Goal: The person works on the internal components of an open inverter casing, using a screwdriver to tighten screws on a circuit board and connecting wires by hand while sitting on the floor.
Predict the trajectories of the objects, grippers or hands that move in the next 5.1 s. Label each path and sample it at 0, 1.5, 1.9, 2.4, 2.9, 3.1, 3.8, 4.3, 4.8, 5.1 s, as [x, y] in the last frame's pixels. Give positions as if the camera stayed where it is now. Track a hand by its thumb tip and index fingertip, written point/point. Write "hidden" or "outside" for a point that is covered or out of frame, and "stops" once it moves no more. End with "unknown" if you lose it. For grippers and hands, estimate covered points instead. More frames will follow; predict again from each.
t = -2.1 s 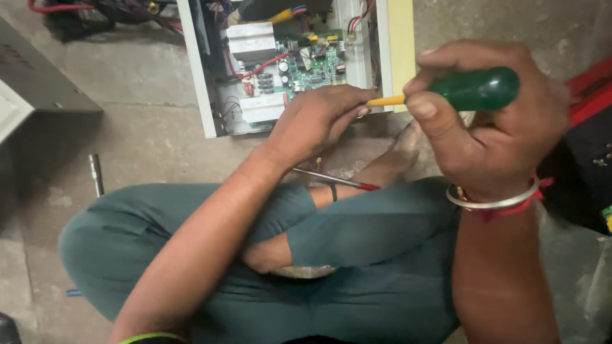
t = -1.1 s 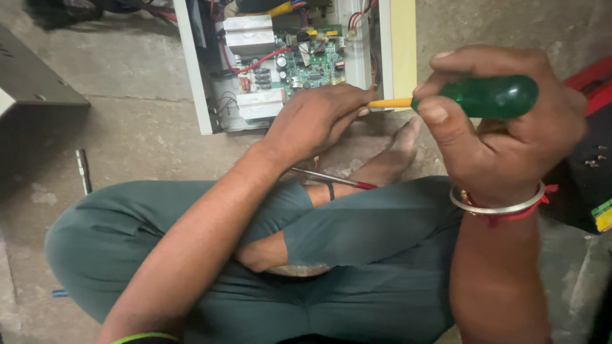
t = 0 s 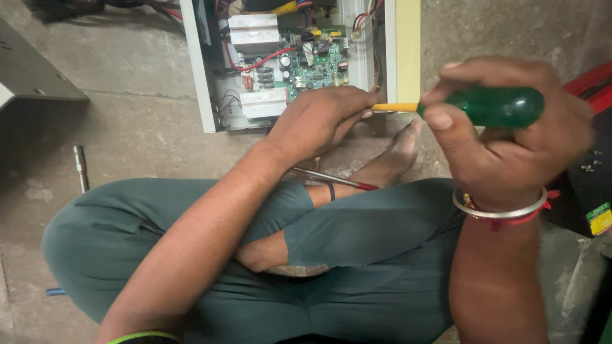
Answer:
screwdriver with green handle and yellow shaft: [457, 106] [425, 77] [439, 103] [436, 100] [446, 89] [448, 91] [474, 85] [487, 101] [485, 82] [530, 91]
left hand: [365, 114]/[381, 94] [383, 103]/[363, 89] [391, 115]/[386, 94] [387, 114]/[376, 97] [398, 114]/[396, 72] [396, 111]/[401, 88] [338, 111]/[343, 106] [348, 114]/[344, 107] stops
right hand: [435, 111]/[471, 88] [576, 61]/[527, 71] [611, 74]/[529, 37] [595, 118]/[490, 73] [555, 97]/[491, 50] outside/[498, 35] outside/[516, 73] outside/[536, 73] outside/[522, 40] outside

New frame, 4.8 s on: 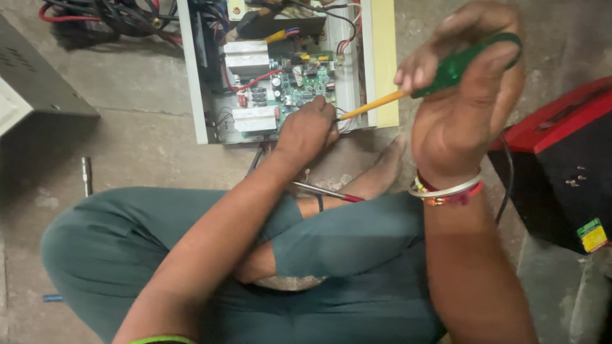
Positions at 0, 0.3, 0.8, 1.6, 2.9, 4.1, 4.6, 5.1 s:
screwdriver with green handle and yellow shaft: [423, 88] [470, 99] [480, 95] stops
right hand: [512, 57]/[451, 56] outside/[546, 72] outside/[547, 115] outside/[546, 110] outside/[542, 115] outside/[546, 111] outside/[546, 105] outside/[541, 111]

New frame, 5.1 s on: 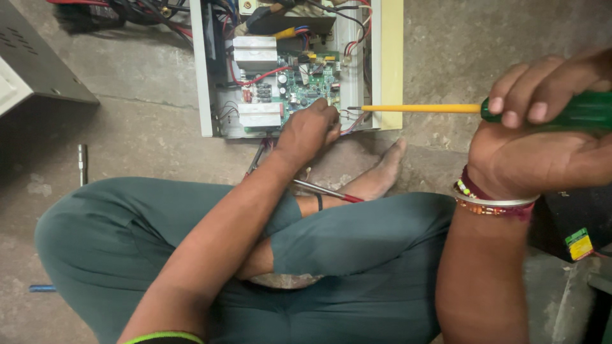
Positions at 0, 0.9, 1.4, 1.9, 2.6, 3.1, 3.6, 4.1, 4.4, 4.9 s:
screwdriver with green handle and yellow shaft: [484, 109] [482, 109] [482, 109] [483, 109] [483, 109] [484, 109] [481, 108] [475, 101] [466, 49] outside
left hand: [337, 127]/[331, 122] [337, 128]/[332, 122] [339, 127]/[330, 121] [338, 129]/[338, 118] [340, 130]/[334, 123] [342, 126]/[334, 120] [345, 130]/[340, 122] [321, 69]/[328, 61] [335, 57]/[338, 64] [326, 94]/[337, 67]
right hand: outside/[543, 130] outside/[544, 122] outside/[553, 101] outside/[544, 121] outside/[547, 124] outside/[550, 108] outside/[559, 78] outside/[560, 74] outside/[552, 10] outside

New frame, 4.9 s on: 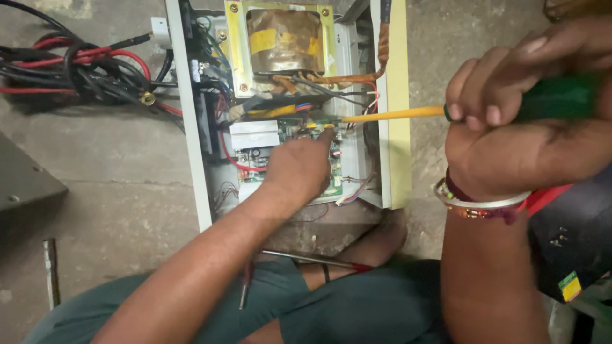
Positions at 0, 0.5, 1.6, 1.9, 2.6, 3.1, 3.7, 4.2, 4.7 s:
screwdriver with green handle and yellow shaft: [447, 112] [444, 109] [429, 91] [435, 96] [427, 112] [420, 128] [423, 115] [410, 125] [429, 93]
left hand: [317, 163]/[325, 131] [320, 182]/[323, 138] [347, 128]/[353, 111] [355, 127]/[361, 107] [368, 133]/[368, 114] [380, 137]/[385, 113] [378, 133]/[376, 119] [383, 138]/[390, 105] [400, 119]/[385, 102]
right hand: outside/[518, 80] outside/[513, 81] [602, 130]/[499, 94] [602, 113]/[508, 82] [573, 123]/[488, 100] [598, 100]/[506, 87] [594, 98]/[508, 86] [584, 87]/[508, 87] [552, 117]/[487, 103]

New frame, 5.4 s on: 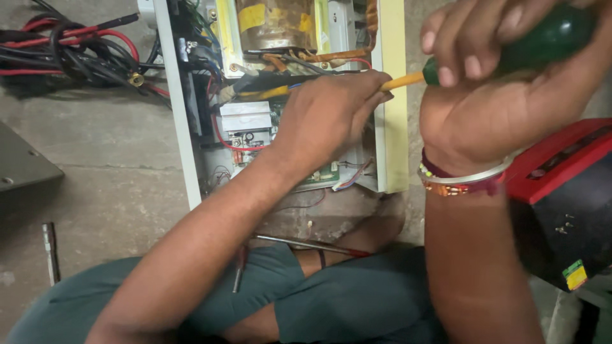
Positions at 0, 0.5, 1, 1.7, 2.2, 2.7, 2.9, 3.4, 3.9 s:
screwdriver with green handle and yellow shaft: [433, 73] [429, 75] [435, 70] [393, 57] [399, 55] [426, 69] [414, 71] [422, 52] [426, 63]
left hand: [386, 97]/[386, 82] [382, 100]/[383, 84] [383, 97]/[390, 79] [384, 93]/[370, 77] [387, 92]/[381, 66] [390, 99]/[390, 74] [397, 96]/[390, 77] [396, 88]/[386, 67] [404, 93]/[406, 68]
right hand: [603, 20]/[530, 14] [594, 44]/[517, 38] [561, 31]/[489, 32] unknown

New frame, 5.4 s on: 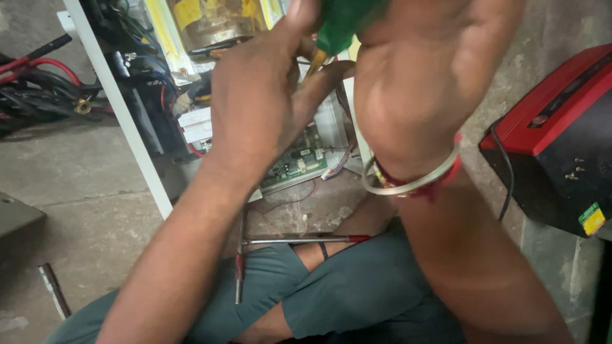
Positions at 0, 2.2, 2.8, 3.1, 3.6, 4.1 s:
screwdriver with green handle and yellow shaft: [334, 38] hidden [450, 181] [408, 128] [409, 199] hidden
left hand: [341, 75]/[315, 19] [142, 294]/[156, 273] outside outside outside outside

